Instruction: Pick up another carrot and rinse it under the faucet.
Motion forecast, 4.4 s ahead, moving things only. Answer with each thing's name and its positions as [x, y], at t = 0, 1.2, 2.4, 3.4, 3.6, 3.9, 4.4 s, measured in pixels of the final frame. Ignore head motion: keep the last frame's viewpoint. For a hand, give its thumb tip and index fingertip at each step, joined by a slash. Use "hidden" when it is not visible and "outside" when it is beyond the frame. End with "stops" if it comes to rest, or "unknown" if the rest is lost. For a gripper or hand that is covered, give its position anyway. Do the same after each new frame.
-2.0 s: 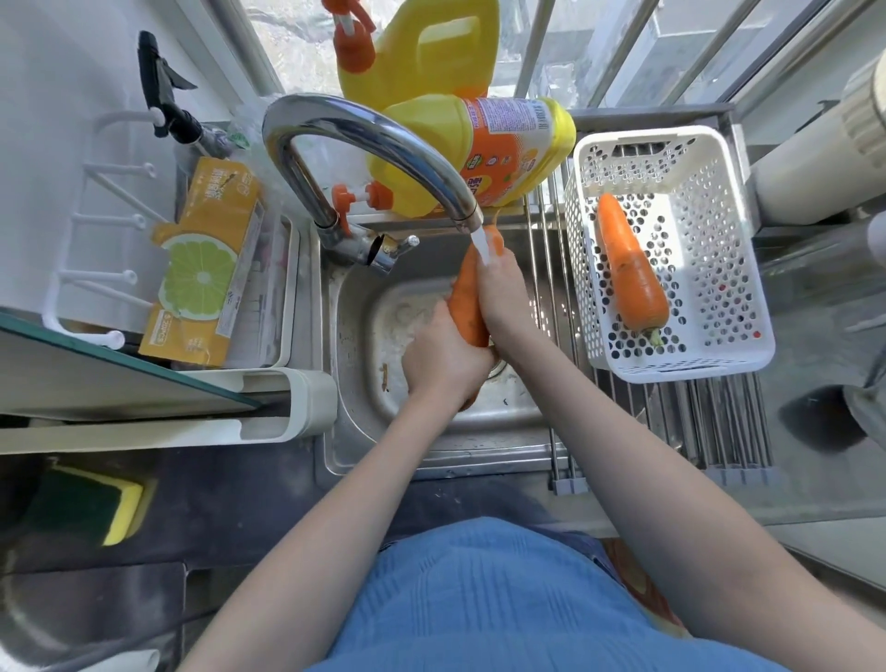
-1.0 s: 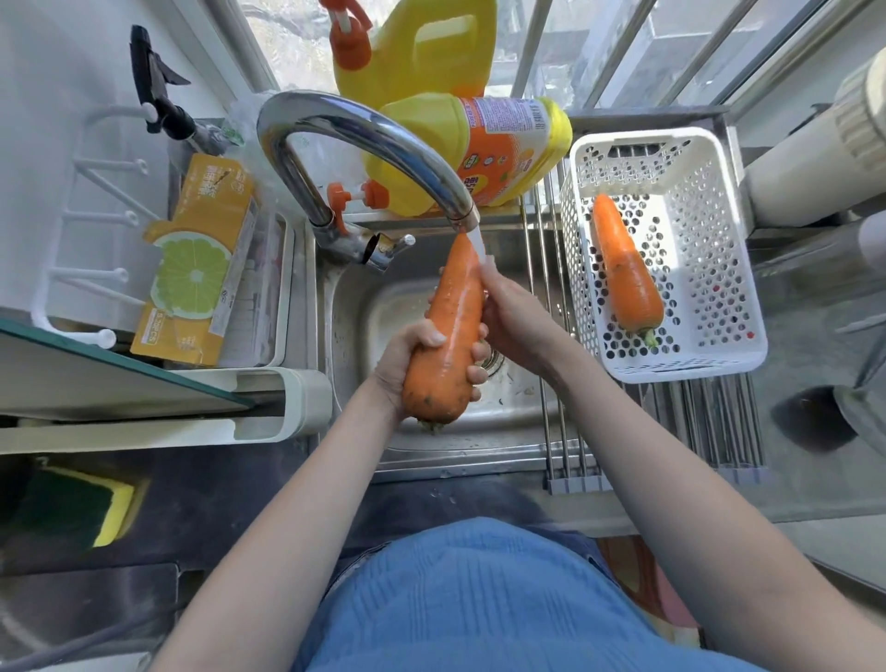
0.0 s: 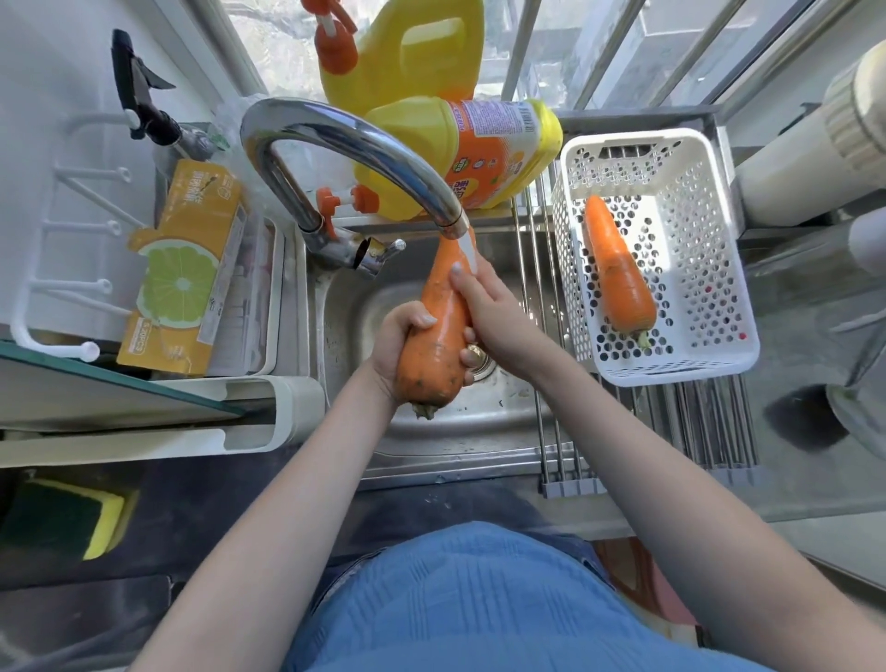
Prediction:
large orange carrot: [440, 323] [463, 321] [455, 286] [440, 324] [435, 323] [445, 330] [453, 322]
left hand: [453, 323]/[491, 311] [495, 302]/[494, 321] [430, 234]/[473, 253] [462, 319]/[472, 338] [457, 350]/[449, 350] [446, 366]/[437, 359] [431, 328]/[428, 278]
right hand: [450, 276]/[449, 257] [454, 233]/[443, 254] [504, 286]/[479, 315] [449, 255]/[438, 283] [423, 268]/[431, 295] [438, 288]/[481, 299] [432, 349]/[436, 305]

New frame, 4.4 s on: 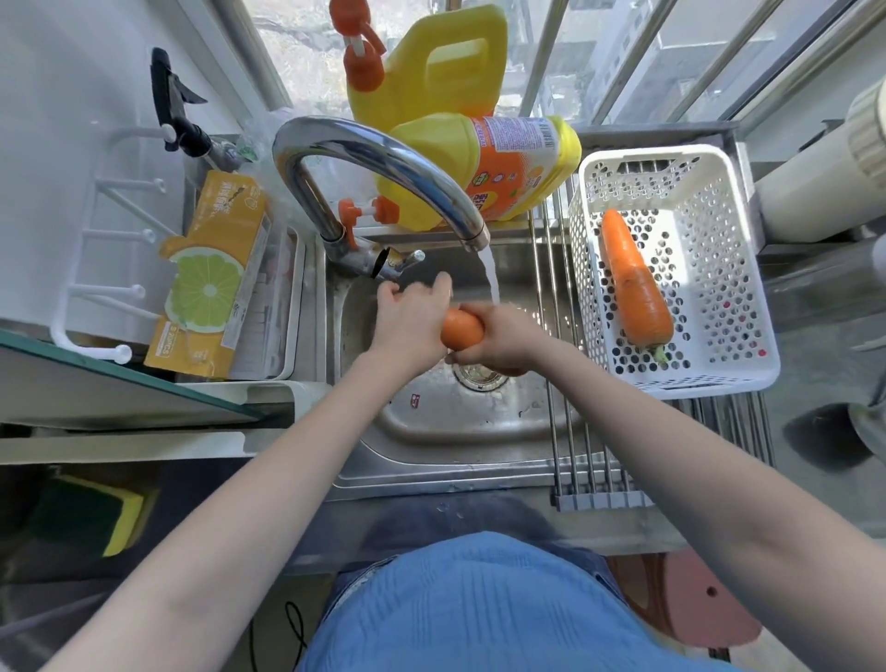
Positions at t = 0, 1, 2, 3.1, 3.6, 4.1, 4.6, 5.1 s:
large orange carrot: [468, 333] [474, 296] [476, 309] [475, 307] [478, 312] [479, 326] [467, 359] [470, 363]
left hand: [446, 338]/[444, 288] [478, 349]/[462, 348] [488, 375]/[465, 361] [508, 369]/[492, 351] [442, 287]/[487, 337] [491, 296]/[508, 306] [499, 337]/[500, 345] [519, 336]/[507, 335]
right hand: [446, 359]/[451, 315] [450, 289]/[473, 297] [517, 272]/[493, 299] [492, 249]/[457, 282] [479, 258]/[464, 289] [482, 276]/[463, 293] [480, 278]/[498, 287] [501, 280]/[495, 280]

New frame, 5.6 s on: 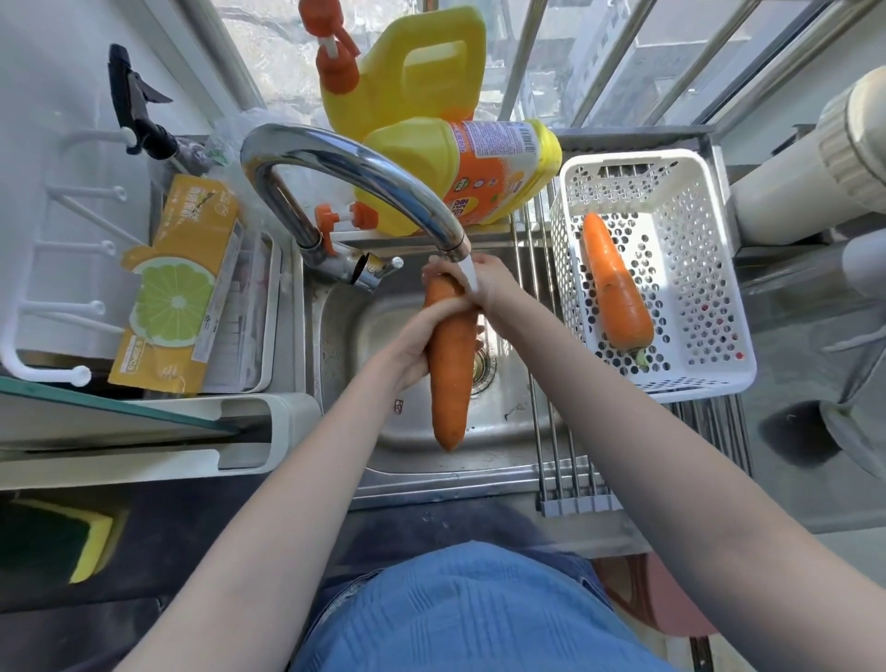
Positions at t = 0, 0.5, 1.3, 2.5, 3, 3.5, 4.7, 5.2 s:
large orange carrot: [450, 355] [443, 357] [444, 361] [442, 349] [434, 341] [445, 360] [445, 333] [448, 340]
left hand: [481, 294]/[479, 309] [437, 290]/[456, 299] [463, 384]/[475, 374] [475, 341]/[483, 345] [458, 339]/[455, 345] [475, 373]/[469, 367] [470, 361]/[459, 369] [469, 384]/[466, 377]
right hand: [427, 269]/[430, 280] [423, 280]/[445, 285] [450, 271]/[434, 287] [447, 255]/[432, 281] [415, 265]/[459, 264] [415, 285]/[423, 284] [415, 287]/[454, 291] [464, 274]/[459, 309]

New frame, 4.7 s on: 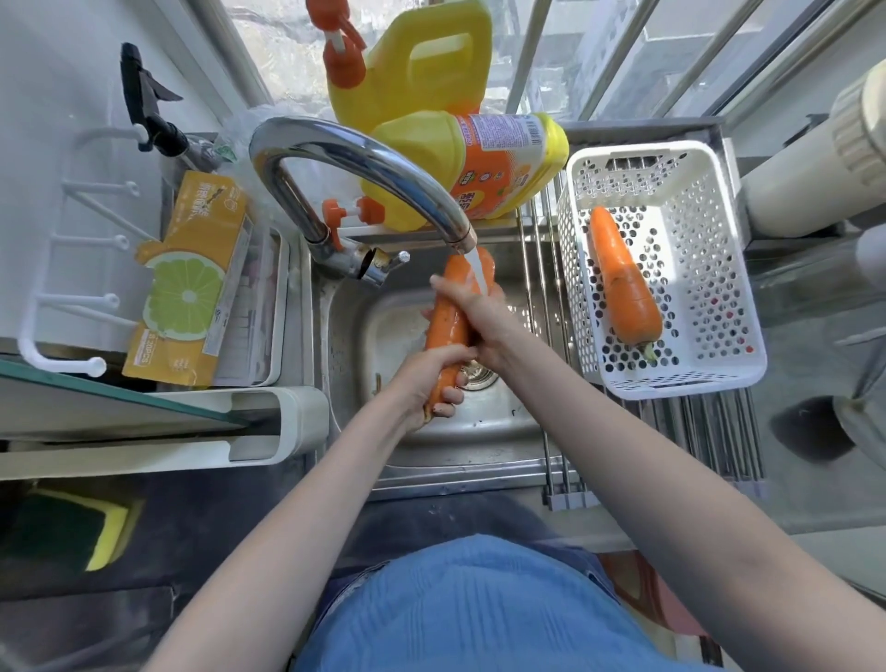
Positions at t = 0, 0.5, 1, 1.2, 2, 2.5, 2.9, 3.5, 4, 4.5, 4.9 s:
large orange carrot: [451, 327] [455, 334] [450, 334] [449, 339] [451, 347] [451, 344] [450, 342] [469, 310] [466, 311] [462, 307] [459, 312]
left hand: [476, 355]/[466, 363] [476, 377]/[473, 371] [463, 390]/[456, 384] [466, 396]/[456, 390] [460, 408]/[454, 396] [458, 402]/[460, 385] [459, 401]/[450, 388] [474, 352]/[479, 352] [470, 359]/[477, 355] [467, 352]/[472, 354] [474, 359]/[476, 359]
right hand: [422, 281]/[461, 286] [470, 268]/[465, 303] [474, 285]/[456, 300] [467, 297]/[461, 301] [463, 317]/[449, 315] [467, 317]/[444, 314] [466, 314]/[460, 305] [465, 296]/[478, 297] [460, 298]/[465, 299] [474, 274]/[465, 294] [466, 275]/[469, 299]

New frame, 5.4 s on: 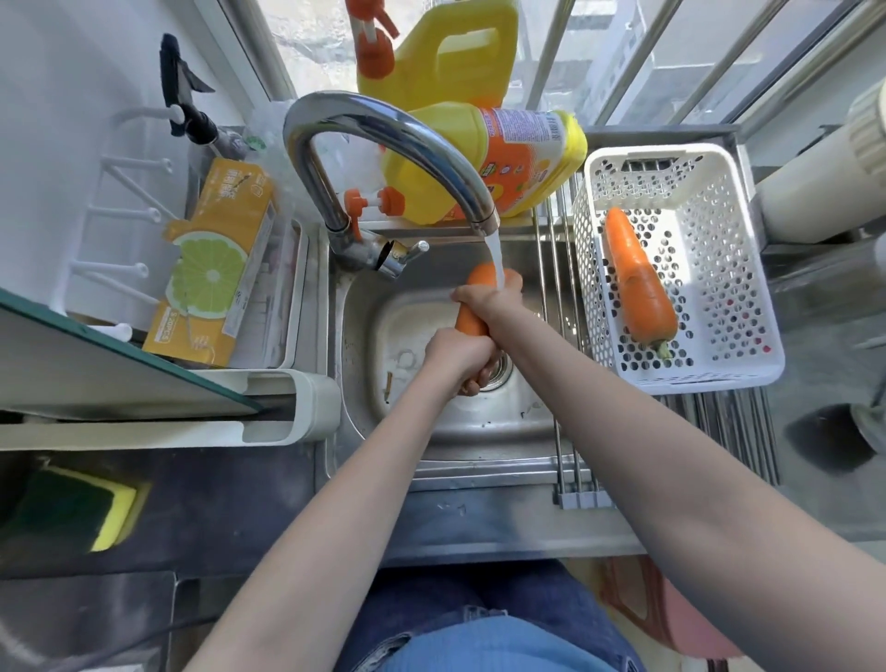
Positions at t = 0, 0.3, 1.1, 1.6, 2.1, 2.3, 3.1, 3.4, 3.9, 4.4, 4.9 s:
large orange carrot: [476, 313] [482, 325] [477, 299] [491, 296] [483, 292] [473, 291] [479, 322] [476, 324] [484, 295] [494, 292] [493, 293]
left hand: [484, 359]/[489, 355] [491, 363]/[492, 361] [494, 343]/[502, 324] [507, 350]/[503, 339] [497, 348]/[489, 344] [474, 344]/[460, 330] [456, 267]/[513, 327] [444, 291]/[481, 328] [446, 342]/[475, 376] [444, 360]/[444, 369] [412, 346]/[419, 352]
right hand: [452, 290]/[505, 276] [480, 263]/[475, 286] [467, 324]/[501, 265] [509, 229]/[470, 268] [513, 201]/[484, 234] [501, 208]/[476, 228] [456, 234]/[454, 252] [462, 243]/[462, 252] [500, 200]/[494, 215] [543, 220]/[532, 228] [548, 229]/[535, 236]

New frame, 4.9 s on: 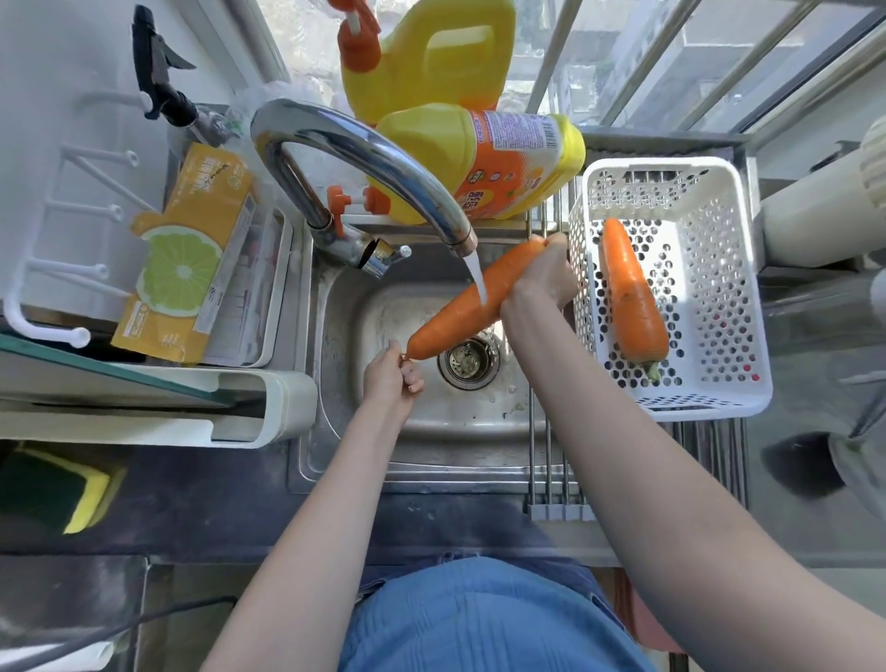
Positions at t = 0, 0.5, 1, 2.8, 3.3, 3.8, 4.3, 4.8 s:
large orange carrot: [478, 299] [456, 300] [470, 301] [457, 333] [459, 333] [452, 322] [469, 323] [448, 330]
left hand: [394, 346]/[399, 354] [481, 328]/[468, 334] [474, 282]/[474, 340] [469, 346]/[471, 328] [499, 304]/[473, 289] [485, 290]/[444, 273] [439, 259]/[473, 271] [417, 297]/[447, 302]
right hand: [538, 238]/[524, 244] [478, 205]/[468, 241] [506, 223]/[461, 265] [419, 237]/[421, 250] [439, 229]/[439, 245] [451, 222]/[445, 240] [498, 287]/[444, 356] [469, 290]/[485, 314]

